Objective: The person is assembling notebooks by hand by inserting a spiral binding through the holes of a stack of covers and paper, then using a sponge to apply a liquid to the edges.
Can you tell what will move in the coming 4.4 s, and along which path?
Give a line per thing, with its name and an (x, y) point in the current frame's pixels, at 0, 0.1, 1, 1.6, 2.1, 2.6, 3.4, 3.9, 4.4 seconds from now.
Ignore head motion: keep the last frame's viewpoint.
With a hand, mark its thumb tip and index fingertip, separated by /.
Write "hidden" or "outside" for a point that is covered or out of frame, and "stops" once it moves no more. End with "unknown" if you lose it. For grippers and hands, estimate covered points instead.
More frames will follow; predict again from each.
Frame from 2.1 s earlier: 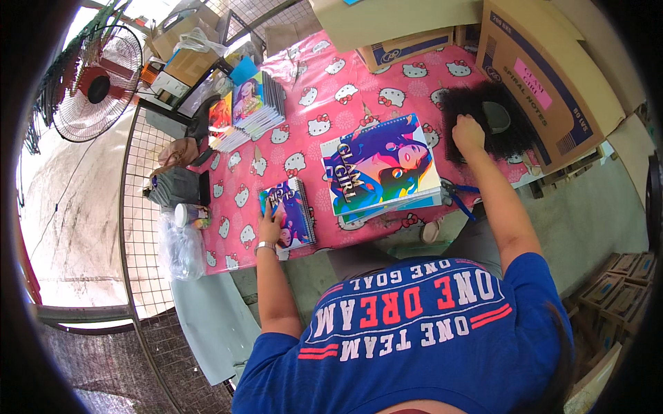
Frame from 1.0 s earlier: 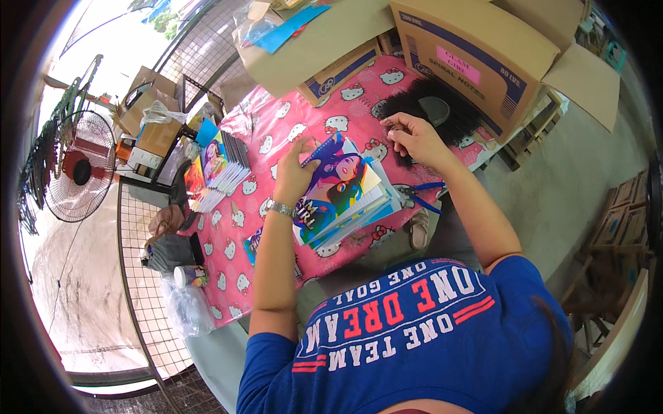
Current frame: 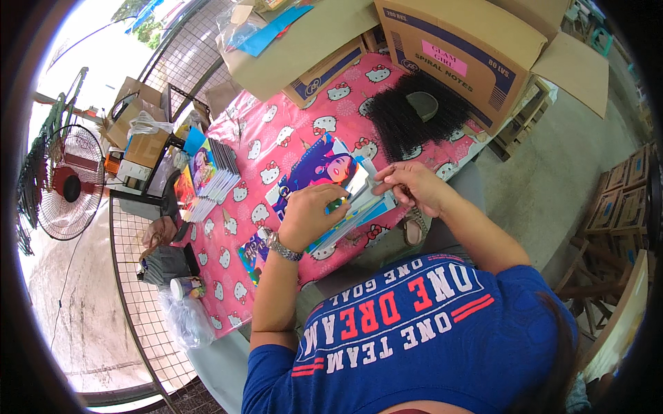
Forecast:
Glam Girl notebook: (319, 178) (319, 177) (316, 188) (316, 164) (307, 166) (309, 165) (311, 184) (316, 186) (316, 186)
black spiral coil: (400, 191) (404, 202) (396, 174) (358, 183) (374, 160) (382, 165) (391, 185) (392, 186) (386, 187)
dark green sponge pad: (423, 105) (423, 105) (423, 105) (423, 105) (423, 105) (423, 105) (381, 102) (354, 157) (352, 145)
left hand: (347, 209)/(344, 193) (346, 207)/(343, 192) (308, 164)/(307, 156) (308, 173)/(308, 151) (314, 166)/(312, 152) (321, 165)/(329, 143) (315, 187)/(301, 173) (330, 190)/(314, 173) (327, 189)/(311, 168)
right hand: (389, 177)/(377, 175) (386, 180)/(375, 180) (387, 165)/(381, 162) (344, 187)/(345, 141) (347, 147)/(331, 136) (351, 149)/(340, 131) (392, 121)/(379, 101) (351, 170)/(342, 159) (338, 155)/(327, 160)

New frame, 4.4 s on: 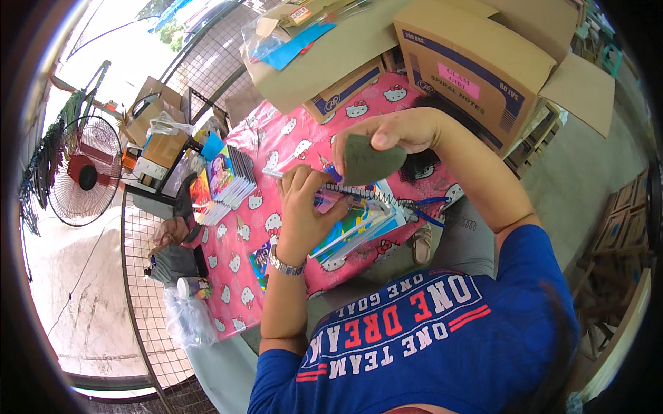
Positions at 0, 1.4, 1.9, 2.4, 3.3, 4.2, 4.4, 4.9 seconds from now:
Glam Girl notebook: (331, 198) (322, 190) (326, 188) (317, 170) (295, 166) (266, 270) stops
black spiral coil: (399, 202) (360, 176) (333, 171) (314, 152) (309, 164) (292, 264) stops
dark green sponge pad: (370, 160) (320, 159) (317, 159) (433, 114) (438, 134) stops
blue-handled pliers: (424, 208) (424, 208) (424, 208) (424, 208) (315, 207) (409, 204) (417, 208) (417, 208)
left hand: (343, 200)/(329, 180) (308, 190)/(295, 175) (294, 186)/(286, 175) (278, 186)/(275, 180) (298, 198)/(290, 185) (257, 296)/(254, 292) (262, 300)/(260, 298) (267, 300)/(264, 299)
right hand: (356, 169)/(345, 173) (312, 153)/(309, 162) (290, 163)/(287, 163) (418, 123)/(422, 103) (326, 217)/(315, 185) (411, 208)/(409, 190) (414, 195)/(415, 180) (410, 179)/(413, 166)

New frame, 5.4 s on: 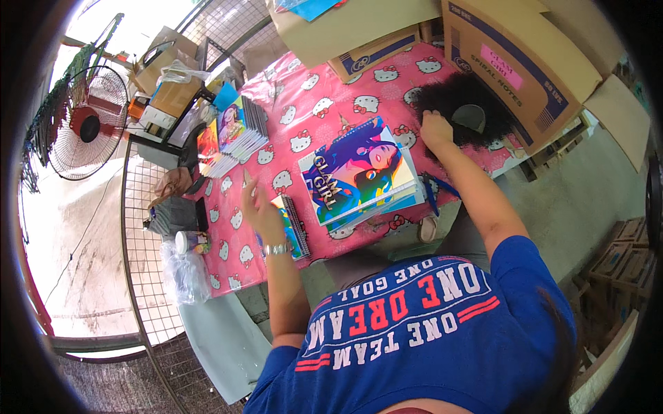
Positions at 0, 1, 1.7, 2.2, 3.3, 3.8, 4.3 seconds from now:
Glam Girl notebook: (357, 171) (354, 157) (355, 163) (342, 159) (341, 161) (344, 160) (344, 168)
black spiral coil: hidden (457, 138) (410, 165) (419, 161) (425, 161) (425, 163) (427, 178)
left hand: (265, 190)/(259, 183) (384, 192)/(380, 171) (369, 166)/(366, 142) (363, 159)/(351, 139) (372, 161)/(367, 150) (348, 165)/(340, 147) (362, 173)/(346, 158)
right hand: (426, 121)/(427, 118) (457, 117)/(447, 109) (394, 163)/(394, 162) (393, 181)/(400, 141) (410, 143)/(390, 138) (406, 155)/(393, 140) (402, 144)/(384, 129)

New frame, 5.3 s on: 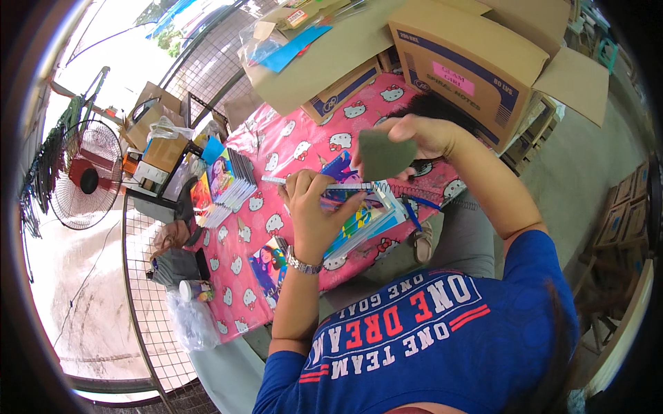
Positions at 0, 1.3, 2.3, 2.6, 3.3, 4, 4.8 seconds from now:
Glam Girl notebook: (331, 196) (326, 191) (335, 193) (339, 185) (339, 177) (337, 165) (338, 166)
black spiral coil: (404, 193) (379, 179) (361, 176) (358, 165) (331, 164) (323, 144) (328, 157)
dark green sponge pad: (384, 154) (342, 156) (313, 166) (306, 153) (385, 126) (437, 123) (437, 123)
blue-handled pliers: (414, 205) (414, 205) (414, 205) (414, 205) (414, 205) (421, 183) (339, 229)
left hand: (356, 195)/(334, 187) (333, 193)/(313, 178) (297, 195)/(288, 183) (300, 193)/(291, 183) (297, 190)/(290, 184) (296, 188)/(293, 181) (298, 208)/(295, 198)
right hand: (378, 155)/(369, 175) (342, 156)/(329, 166) (314, 164)/(307, 169) (302, 157)/(305, 167) (387, 123)/(395, 115) (417, 191)/(422, 167) (331, 237)/(318, 215)

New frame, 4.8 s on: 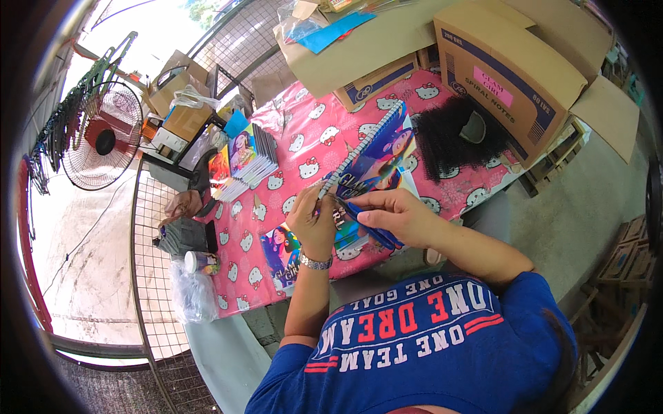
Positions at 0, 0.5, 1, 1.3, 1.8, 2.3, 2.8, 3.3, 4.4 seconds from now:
Glam Girl notebook: (373, 157) (266, 247) (289, 249) (288, 250) (287, 253) (286, 247) (291, 249) (284, 241) (284, 241)
Glam Girl notebook: (348, 227) (348, 227) (348, 227) (348, 227) (348, 227) (348, 227) (348, 227) (348, 227) (369, 169)
black spiral coil: (362, 146) (326, 214) (308, 248) (306, 249) (301, 250) (302, 245) (306, 249) (306, 247) hidden
black spiral coil: hidden hidden hidden hidden hidden (432, 152) (486, 166) (462, 164) (403, 150)
blue-handled pliers: (368, 221) (436, 204) (439, 209) stops
left hand: (324, 194)/(322, 183) (258, 217)/(254, 213) (284, 247)/(269, 238) (283, 250)/(268, 241) (283, 249)/(263, 241) (312, 269)/(291, 249) (282, 254)/(265, 249) (281, 226)/(268, 217) (357, 160)/(361, 146)
right hand: (357, 229)/(345, 204) (437, 208)/(436, 190) (426, 149)/(434, 145) (428, 148)/(431, 145) (425, 148)/(426, 145) (431, 135)/(424, 125) (473, 129)/(467, 121) (463, 127)/(452, 121) (404, 150)/(397, 138)

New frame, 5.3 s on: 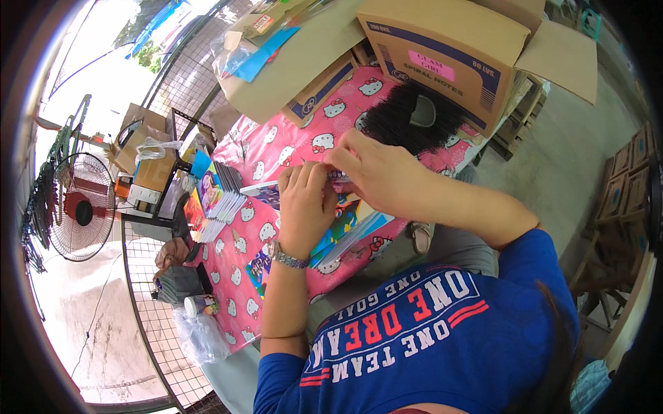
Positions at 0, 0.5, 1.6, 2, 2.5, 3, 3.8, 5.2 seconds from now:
Glam Girl notebook: (302, 188) (303, 197) (307, 199) (304, 201) (307, 198) (313, 202) (316, 199) (310, 165)
black spiral coil: (368, 181) (381, 183) (365, 188) (347, 193) (345, 185) (346, 188) (321, 184) (296, 157)
dark green sponge pad: (423, 112) (413, 116) (333, 175) (315, 179) (308, 176) (296, 168) (286, 182) (407, 113)
blue-handled pliers: (406, 202) (406, 202) (406, 202) (406, 202) (406, 202) (406, 202) (406, 202) (343, 204)
left hand: (328, 186)/(331, 168) (340, 194)/(328, 180) (333, 201)/(312, 185) (303, 202)/(289, 186) (306, 202)/(290, 186) (304, 201)/(287, 188) (280, 202)/(271, 194) (282, 207)/(272, 198)
right hand: (343, 174)/(334, 155) (416, 130)/(407, 110) (344, 184)/(322, 177) (319, 173)/(292, 173) (311, 178)/(288, 175) (305, 172)/(290, 173) (287, 184)/(270, 185) (353, 214)/(346, 182)

